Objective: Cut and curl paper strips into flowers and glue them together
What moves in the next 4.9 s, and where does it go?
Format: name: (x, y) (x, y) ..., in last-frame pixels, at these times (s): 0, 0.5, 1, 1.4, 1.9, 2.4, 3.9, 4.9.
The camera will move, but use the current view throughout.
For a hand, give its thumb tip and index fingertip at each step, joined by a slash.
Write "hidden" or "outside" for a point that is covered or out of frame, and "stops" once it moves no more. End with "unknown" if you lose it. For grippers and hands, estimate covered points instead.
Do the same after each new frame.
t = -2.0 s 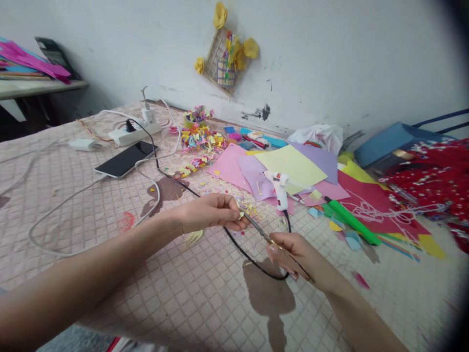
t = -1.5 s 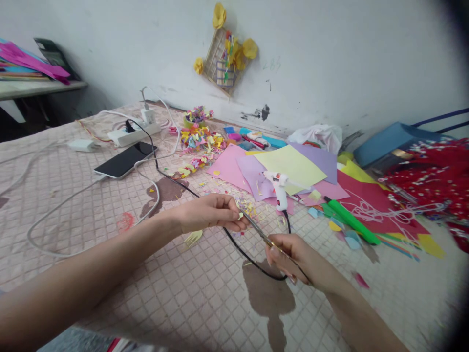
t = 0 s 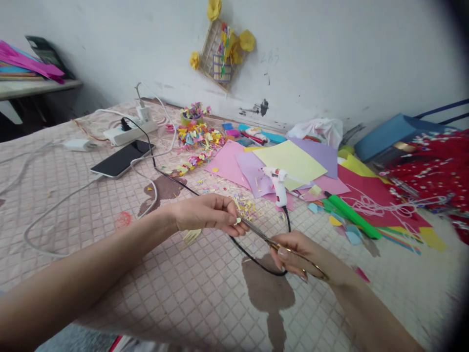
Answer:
gold-handled scissors: (277, 246) (278, 249) (278, 249) (277, 237) (273, 225) (274, 222) (313, 241) (313, 241)
small pale yellow paper flower: (239, 220) (237, 224) (237, 225) (240, 216) (232, 187) (223, 176) (233, 214) (234, 225)
left hand: (241, 224)/(235, 221) (238, 229)/(232, 226) (238, 230)/(232, 227) (241, 220)/(235, 218) (235, 189)/(229, 190) (223, 175)/(218, 178) (234, 216)/(229, 221) (238, 225)/(233, 231)
right hand: (275, 252)/(283, 269) (277, 255)/(285, 271) (277, 256)/(289, 272) (274, 240)/(276, 259) (265, 232)/(280, 241) (277, 233)/(279, 231) (239, 214)/(239, 218) (235, 225)/(238, 228)

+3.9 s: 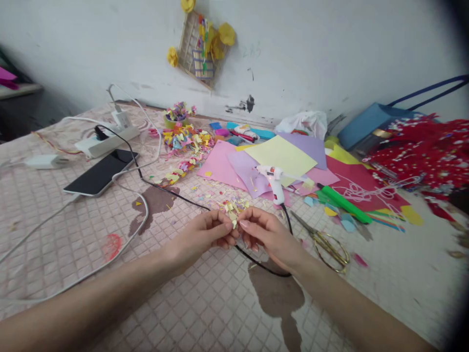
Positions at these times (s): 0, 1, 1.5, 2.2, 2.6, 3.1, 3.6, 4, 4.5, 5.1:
gold-handled scissors: (321, 242) (321, 242) (321, 242) (321, 242) (321, 242) (328, 240) (265, 233) (245, 240) stops
small pale yellow paper flower: (234, 223) (237, 234) (235, 233) (237, 234) (233, 233) (232, 222) (223, 207) stops
left hand: (237, 225)/(231, 230) (242, 235)/(237, 241) (239, 235)/(233, 240) (239, 236)/(234, 241) (236, 232)/(231, 239) (237, 220)/(228, 226) (227, 207)/(219, 213) (225, 205)/(217, 212) stops
right hand: (241, 223)/(242, 226) (238, 234)/(242, 237) (238, 236)/(241, 238) (241, 235)/(245, 240) (267, 227)/(267, 231) (328, 241)/(336, 246) (261, 237)/(259, 245) (241, 245)/(251, 259) stops

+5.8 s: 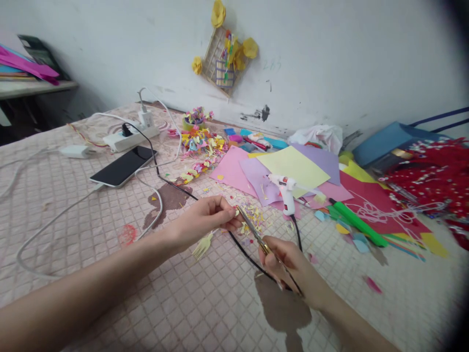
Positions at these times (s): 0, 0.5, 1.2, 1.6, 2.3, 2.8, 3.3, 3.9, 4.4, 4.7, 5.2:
gold-handled scissors: (265, 249) (268, 253) (271, 254) (270, 254) (271, 255) (298, 236) (327, 252) (330, 255) stops
small pale yellow paper flower: (237, 212) (237, 215) (237, 215) (237, 217) (237, 219) (229, 211) (234, 219) (244, 231) (247, 233) stops
left hand: (239, 212)/(232, 218) (239, 215)/(232, 220) (239, 215)/(231, 221) (239, 216)/(233, 221) (240, 218)/(232, 222) (235, 211)/(229, 214) (240, 221)/(235, 223) (241, 234)/(240, 238) (248, 237)/(246, 239) (246, 233)/(244, 236) (247, 235)/(244, 235)
right hand: (265, 254)/(271, 268) (267, 258)/(270, 271) (267, 259)/(275, 270) (267, 259)/(274, 273) (268, 262)/(276, 273) (288, 245)/(305, 251) (332, 250)/(341, 251) (248, 234)/(250, 237) (256, 234)/(253, 237) (255, 237)/(250, 239) (254, 237)/(249, 239)

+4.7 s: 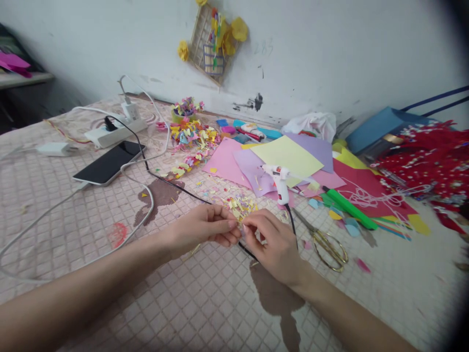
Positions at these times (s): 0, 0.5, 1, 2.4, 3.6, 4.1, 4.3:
small pale yellow paper flower: (240, 226) (240, 226) (238, 226) (232, 254) stops
left hand: (239, 225)/(238, 227) (239, 226)/(237, 227) (240, 231)/(237, 231) (209, 192)/(211, 194) (216, 194)/(218, 199) (239, 214)/(241, 216) (241, 221)/(242, 219)
right hand: (249, 228)/(243, 230) (248, 228)/(242, 230) (245, 228)/(243, 232) (241, 246)/(239, 252) (243, 237)/(243, 244) (245, 220)/(250, 229) (245, 220)/(251, 229)

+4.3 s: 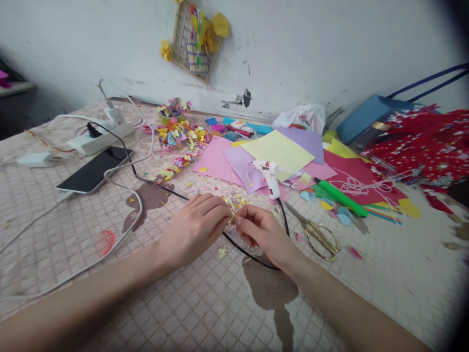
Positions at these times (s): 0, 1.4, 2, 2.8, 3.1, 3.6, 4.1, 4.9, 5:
gold-handled scissors: (314, 232) (314, 232) (314, 232) (314, 232) (314, 232) (313, 230) (280, 218) (248, 218) (245, 226)
small pale yellow paper flower: (232, 217) (232, 221) (232, 223) (233, 223) (229, 222) (231, 221) (229, 221) (223, 212) (222, 209)
left hand: (229, 219)/(231, 218) (231, 221)/(227, 223) (234, 224)/(230, 229) (235, 223)/(231, 231) (232, 222)/(227, 230) (232, 218)/(227, 226) (232, 219)/(226, 227) (226, 213)/(222, 220) (224, 208)/(219, 215)
right hand: (232, 218)/(239, 227) (234, 224)/(238, 231) (233, 223)/(236, 224) (234, 223)/(239, 230) (253, 209)/(252, 217) (313, 235)/(323, 237) (264, 229)/(265, 227) (246, 216)/(247, 234) (246, 224)/(248, 245)

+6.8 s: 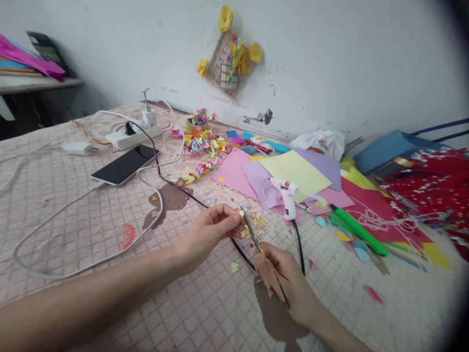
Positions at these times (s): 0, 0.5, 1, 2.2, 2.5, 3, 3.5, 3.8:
gold-handled scissors: (260, 252) (261, 253) (266, 254) (263, 252) (266, 254) (273, 256) stops
small pale yellow paper flower: (242, 212) (242, 214) (242, 217) (242, 215) (241, 218) (241, 222) stops
left hand: (244, 217)/(239, 223) (244, 217)/(239, 223) (244, 220)/(237, 225) (244, 219)/(237, 224) (245, 222)/(238, 226) (244, 224)/(236, 228) stops
right hand: (253, 253)/(263, 275) (250, 256)/(262, 275) (262, 256)/(272, 277) (257, 256)/(270, 278) (263, 257)/(274, 278) (268, 260)/(284, 279) stops

